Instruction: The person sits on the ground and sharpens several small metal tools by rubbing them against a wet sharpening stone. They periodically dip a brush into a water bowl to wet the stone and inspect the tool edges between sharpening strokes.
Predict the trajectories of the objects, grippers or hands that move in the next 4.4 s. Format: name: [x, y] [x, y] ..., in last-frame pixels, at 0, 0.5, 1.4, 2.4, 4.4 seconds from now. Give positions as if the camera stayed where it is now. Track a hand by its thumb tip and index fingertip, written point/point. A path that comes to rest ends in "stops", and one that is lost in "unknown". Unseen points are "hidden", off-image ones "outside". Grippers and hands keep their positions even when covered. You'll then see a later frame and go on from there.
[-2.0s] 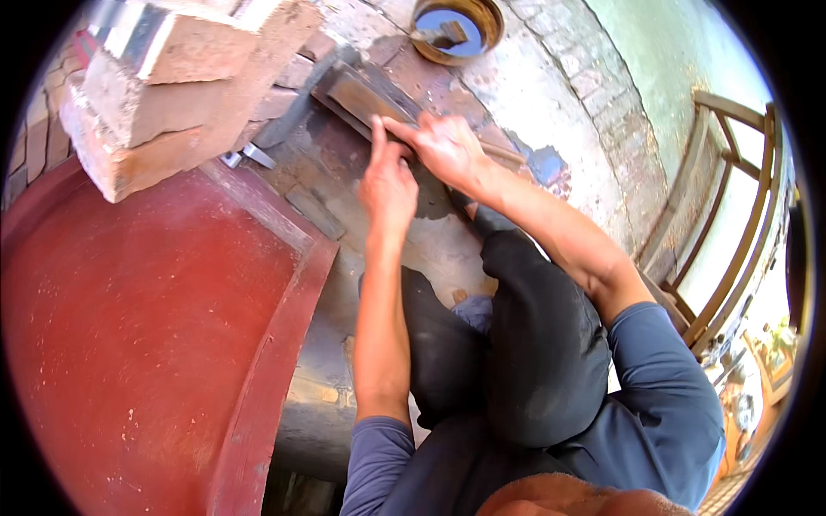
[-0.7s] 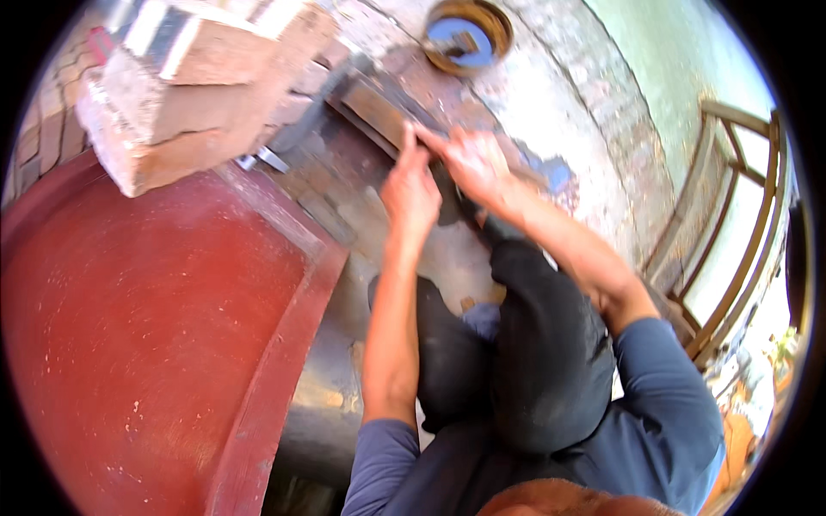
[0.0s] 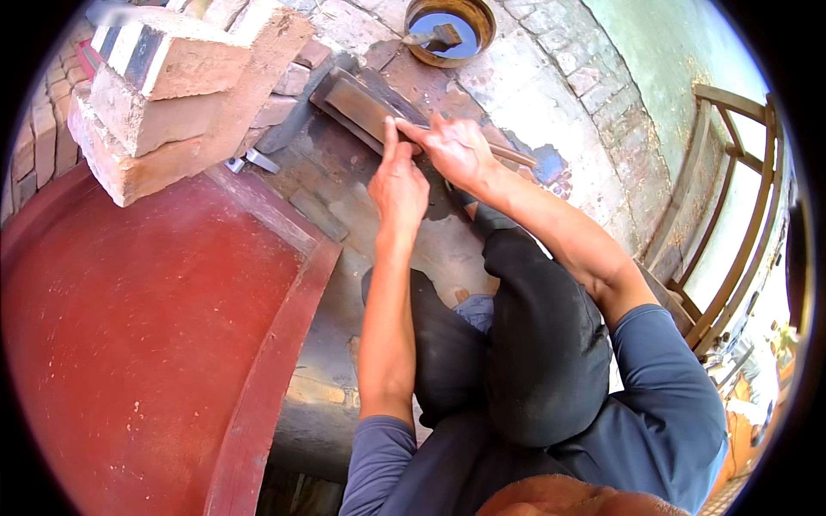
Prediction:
wood-handled metal chisel: [462, 142] [475, 162] [464, 148] stops
left hand: [413, 162]/[415, 147] [443, 218]/[437, 194] [444, 200]/[435, 185] [430, 164]/[423, 151] [429, 168]/[426, 163]
right hand: [425, 142]/[403, 121] [462, 169]/[428, 142] [432, 147]/[404, 122] [430, 149]/[406, 125] [437, 153]/[412, 132]

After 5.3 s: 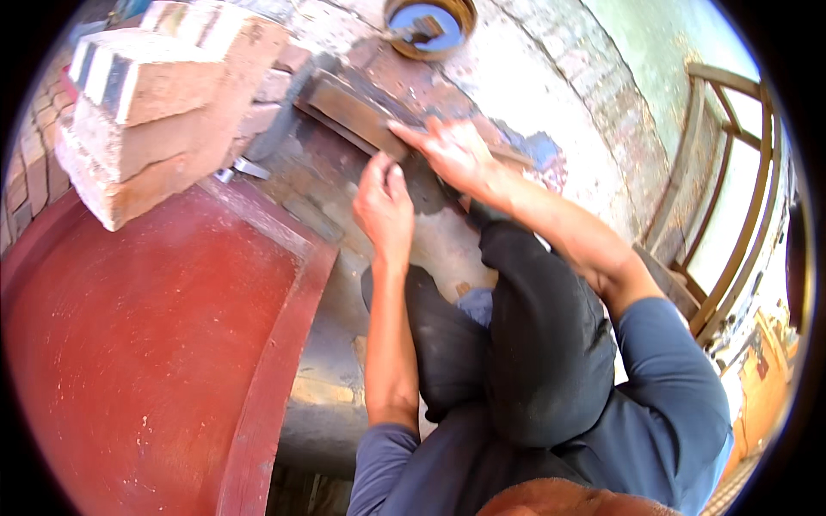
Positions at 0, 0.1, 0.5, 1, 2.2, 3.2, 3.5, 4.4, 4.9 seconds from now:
wood-handled metal chisel: [461, 143] [453, 140] [470, 153] [457, 143] [464, 157] [459, 152] [468, 158] [477, 165] [478, 165]
small paintbrush: [416, 31] [416, 31] [416, 31] [416, 31] [383, 39] [357, 168] [366, 177] [406, 35] [417, 37]
left hand: [399, 169]/[395, 159] [392, 166]/[386, 155] [428, 174]/[394, 127] [415, 167]/[384, 125] [352, 69]/[352, 67] [333, 219]/[326, 208] [340, 229]/[334, 217] [377, 51]/[376, 52] [415, 162]/[401, 131]
right hand: [429, 145]/[402, 123] [422, 145]/[396, 124] [436, 147]/[400, 125] [421, 148]/[399, 125] [431, 157]/[404, 132] [426, 152]/[401, 127] [434, 158]/[409, 132] [444, 168]/[417, 141] [448, 170]/[419, 145]

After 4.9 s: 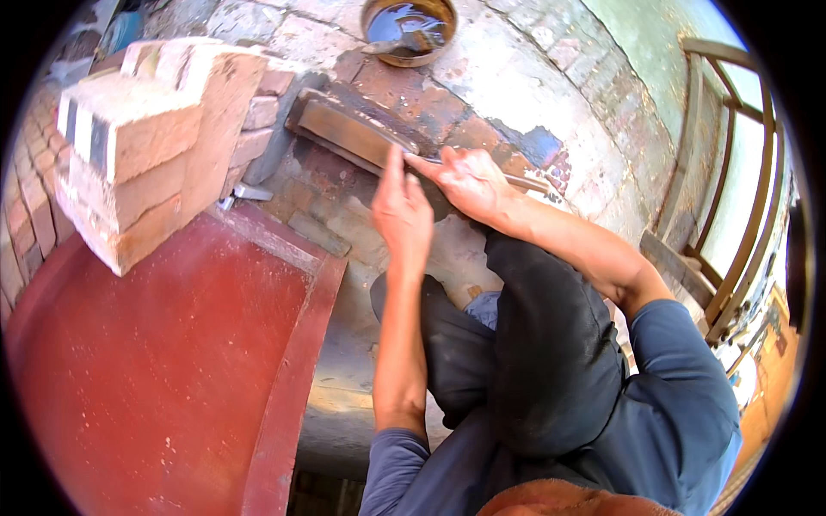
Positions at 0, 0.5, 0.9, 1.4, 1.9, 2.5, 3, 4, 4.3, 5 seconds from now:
left hand: [410, 175]/[392, 144] [447, 195]/[403, 154] [438, 188]/[401, 149] [440, 184]/[396, 144] [457, 195]/[409, 155] [458, 204]/[408, 157] [454, 196]/[399, 151] [460, 199]/[409, 154] [456, 202]/[407, 157] [451, 195]/[405, 154]

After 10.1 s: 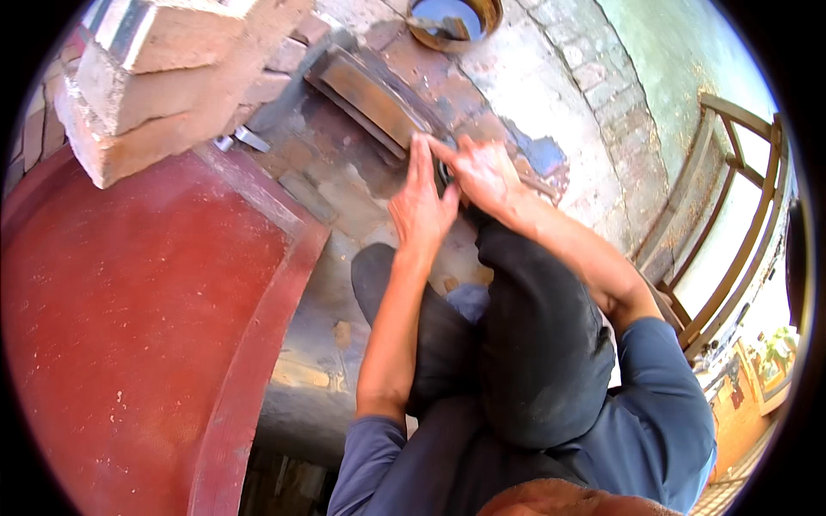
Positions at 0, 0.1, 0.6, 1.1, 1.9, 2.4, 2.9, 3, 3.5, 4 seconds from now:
wood-handled metal chisel: [490, 165] [490, 166] [489, 163] [489, 154] [653, 364] [459, 445] [454, 441] [454, 440] [459, 430] [448, 412]
left hand: [455, 188]/[419, 138] [454, 184]/[416, 134] [453, 184]/[421, 136] [454, 175]/[417, 125] [454, 408]/[449, 392] [469, 429]/[460, 407] [450, 406]/[442, 399] [450, 405]/[442, 400] [452, 400]/[446, 394] [443, 388]/[437, 374]
right hand: [455, 166]/[429, 137] [452, 163]/[427, 135] [454, 162]/[431, 133] [458, 161]/[431, 124] [689, 343]/[644, 326] [471, 491]/[436, 481] [470, 490]/[449, 480] [472, 489]/[451, 479] [477, 478]/[458, 466] [460, 448]/[439, 440]

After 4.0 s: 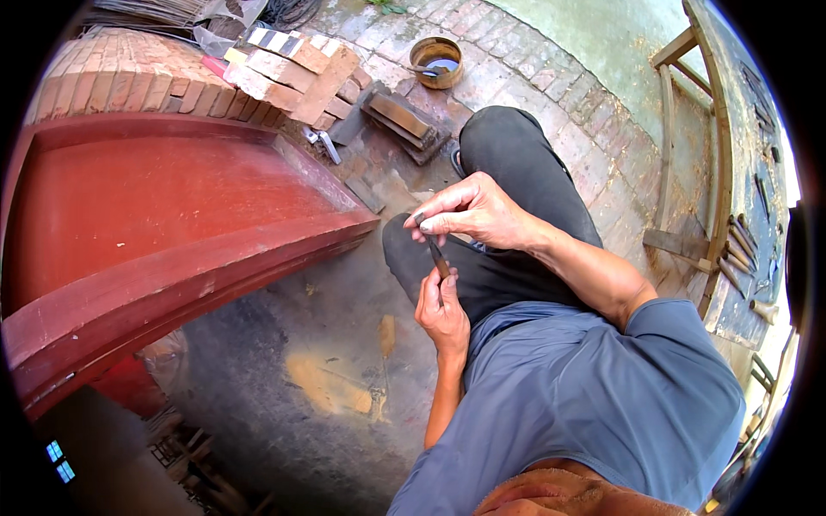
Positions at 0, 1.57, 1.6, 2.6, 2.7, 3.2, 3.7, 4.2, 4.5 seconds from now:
wood-handled metal chisel: [439, 261] [439, 259] [439, 260] [439, 257] [438, 257] [438, 260] [432, 261] [431, 259] [436, 207]
left hand: [446, 275]/[441, 265] [444, 278]/[437, 269] [444, 278]/[436, 269] [446, 279]/[440, 269] [445, 279]/[440, 269] [443, 277]/[438, 265] [434, 277]/[428, 267] [434, 274]/[428, 264] [456, 228]/[450, 214]
right hand: [426, 225]/[410, 222] [431, 217]/[418, 213] [432, 220]/[419, 215] [429, 205]/[423, 217] [429, 205]/[421, 216] [431, 229]/[421, 223] [436, 228]/[422, 221] [434, 216]/[417, 203] [434, 199]/[419, 197]

